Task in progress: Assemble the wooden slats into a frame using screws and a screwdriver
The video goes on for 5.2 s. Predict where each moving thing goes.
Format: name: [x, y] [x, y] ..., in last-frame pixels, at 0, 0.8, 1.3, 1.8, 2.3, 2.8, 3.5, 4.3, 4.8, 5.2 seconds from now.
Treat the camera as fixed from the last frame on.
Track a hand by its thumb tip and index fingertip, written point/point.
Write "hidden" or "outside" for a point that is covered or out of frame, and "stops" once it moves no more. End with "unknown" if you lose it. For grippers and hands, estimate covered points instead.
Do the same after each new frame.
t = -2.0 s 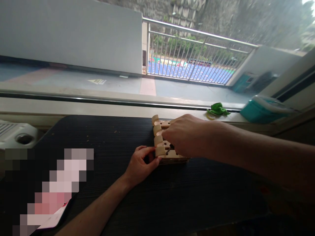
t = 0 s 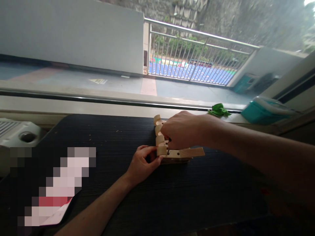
right hand: [173, 144]/[171, 140] [175, 141]/[175, 140] [173, 141]/[173, 140] [177, 139]/[173, 140] [177, 143]/[175, 140] [174, 141]/[173, 137] [172, 142]/[173, 140] [178, 141]/[175, 138] [175, 144]/[176, 141] [170, 142]/[173, 142]

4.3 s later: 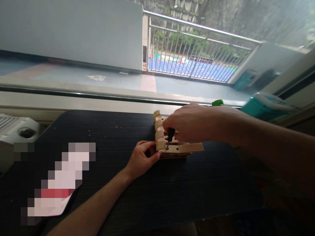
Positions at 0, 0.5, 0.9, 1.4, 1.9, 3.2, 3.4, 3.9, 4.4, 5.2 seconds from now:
small black-handled screwdriver: [171, 134] [171, 136] [170, 137] [170, 137] [171, 151] [172, 148] [173, 148] [172, 143] [173, 142] hidden
left hand: [161, 152]/[160, 146] [162, 152]/[160, 147] [160, 152]/[158, 146] [160, 152]/[158, 144] [160, 157]/[156, 148] [161, 155]/[156, 151] [161, 156]/[157, 152] [161, 156]/[156, 156] [161, 156]/[156, 156] [161, 156]/[156, 158]
right hand: [177, 136]/[174, 133] [174, 138]/[176, 136] [169, 137]/[172, 137] [167, 131]/[168, 131] [171, 143]/[167, 143] [170, 141]/[168, 136] [174, 141]/[169, 140] [177, 142]/[171, 141] [177, 142]/[171, 139] [174, 145]/[169, 141]

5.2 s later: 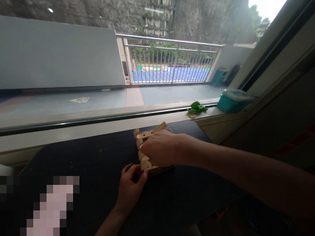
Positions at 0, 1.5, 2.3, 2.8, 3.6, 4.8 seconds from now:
right hand: [152, 159]/[148, 155] [150, 152]/[151, 150] [154, 155]/[151, 151] [152, 155]/[152, 150] [150, 149]/[151, 147] [151, 153]/[151, 151]

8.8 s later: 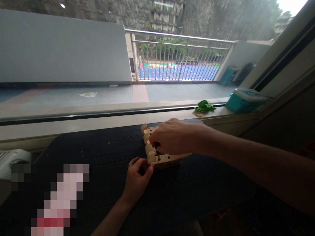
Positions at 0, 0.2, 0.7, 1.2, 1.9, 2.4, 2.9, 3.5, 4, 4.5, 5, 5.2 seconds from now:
left hand: [153, 164]/[150, 168] [153, 164]/[150, 168] [153, 164]/[150, 168] [153, 164]/[150, 168] [153, 164]/[150, 168] [153, 164]/[150, 169] [153, 164]/[150, 167] [151, 165]/[146, 154] [152, 164]/[147, 155] stops
right hand: [161, 148]/[159, 146] [162, 149]/[160, 147] [160, 148]/[160, 147] [156, 146]/[159, 144] [159, 146]/[160, 145] [156, 146]/[158, 145] [161, 146]/[161, 147] [160, 148]/[160, 149] [152, 146]/[156, 147] [156, 149]/[158, 146] [158, 149]/[158, 149] [155, 145]/[159, 144]

